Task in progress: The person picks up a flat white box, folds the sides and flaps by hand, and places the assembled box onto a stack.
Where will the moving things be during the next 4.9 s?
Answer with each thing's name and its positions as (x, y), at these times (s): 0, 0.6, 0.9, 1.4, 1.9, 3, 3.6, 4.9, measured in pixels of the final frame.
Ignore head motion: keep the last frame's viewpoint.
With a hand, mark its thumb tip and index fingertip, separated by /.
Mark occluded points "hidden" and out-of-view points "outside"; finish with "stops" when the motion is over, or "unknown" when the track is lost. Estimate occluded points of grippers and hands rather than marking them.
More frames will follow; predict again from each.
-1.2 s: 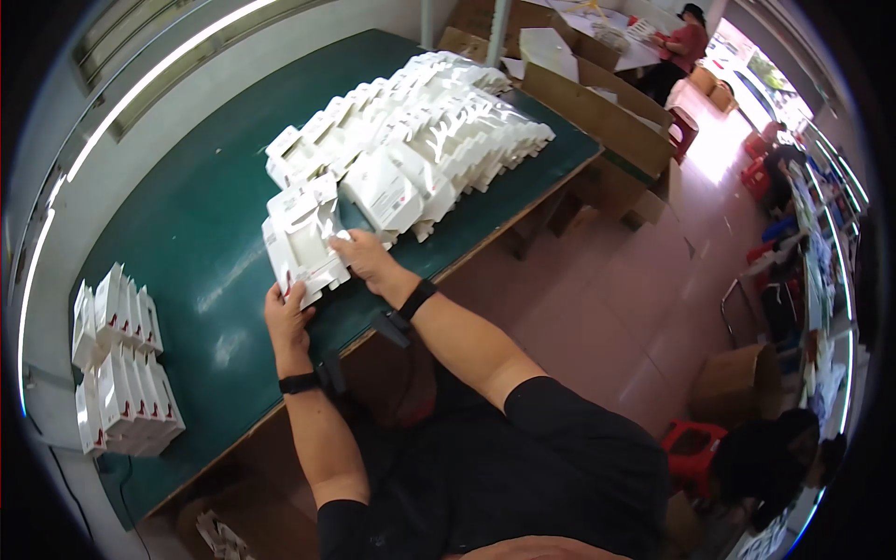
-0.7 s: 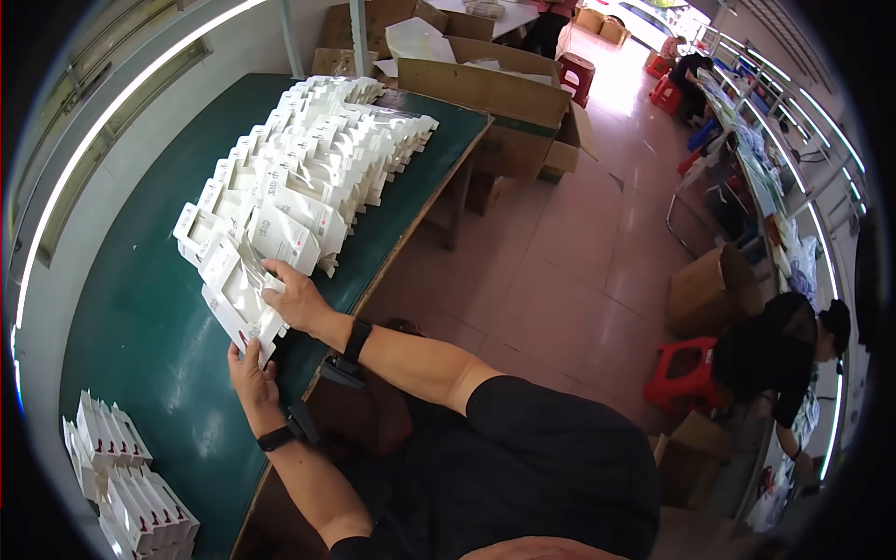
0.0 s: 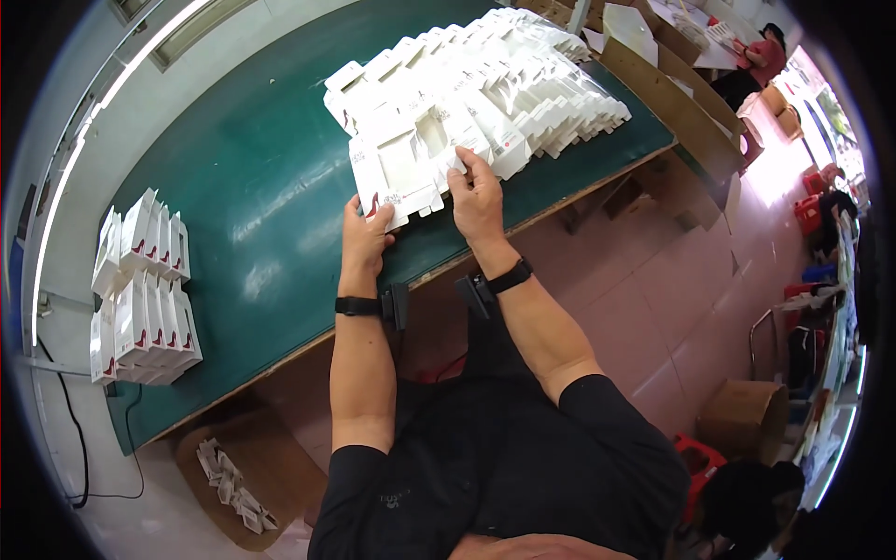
flat white window box: (399, 168) (367, 167) (370, 163) (378, 159) (383, 159) (444, 142) (477, 138) (481, 135)
row of overlapping flat white boxes: (532, 109) (515, 113) (514, 112) (517, 109) (519, 112) (538, 108) stops
left hand: (388, 202)/(368, 195) (395, 212)/(356, 186) (399, 209)/(363, 181) (399, 204)/(369, 179) (396, 204)/(372, 181) (483, 182)/(454, 146) (505, 180)/(485, 151) (506, 191)/(496, 161)
right hand: (448, 171)/(455, 150) (450, 173)/(458, 146) (460, 174)/(467, 148) (467, 173)/(475, 146) (428, 190)/(431, 170) (500, 139)/(507, 112) (508, 137)/(517, 113) (518, 139)/(524, 114)

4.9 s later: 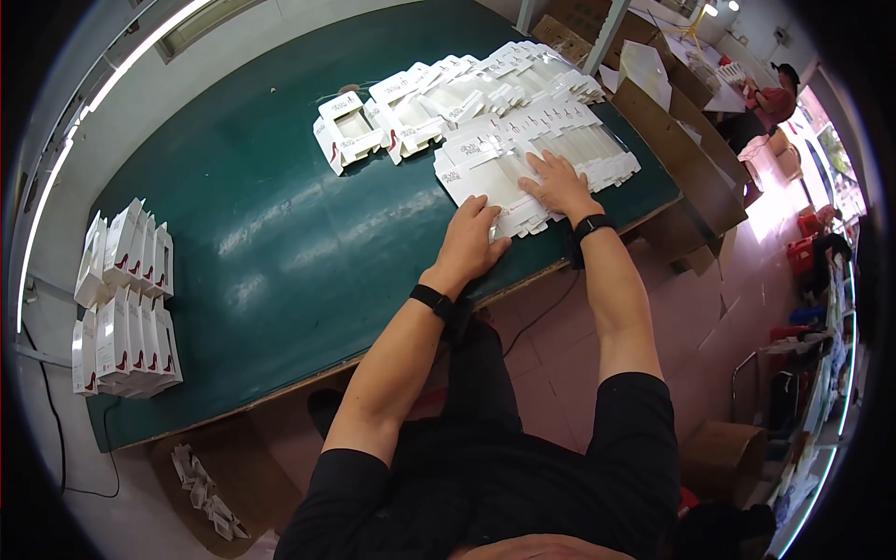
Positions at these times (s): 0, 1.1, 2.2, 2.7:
flat white window box: (484, 182) (498, 164) (464, 166) (416, 202)
left hand: (504, 243)/(497, 209) (502, 226)/(499, 196) (453, 206)/(445, 181) (363, 168)/(350, 139)
right hand: (522, 186)/(531, 157) (510, 222)/(513, 203) (482, 249)/(491, 246) (484, 250)/(492, 251)

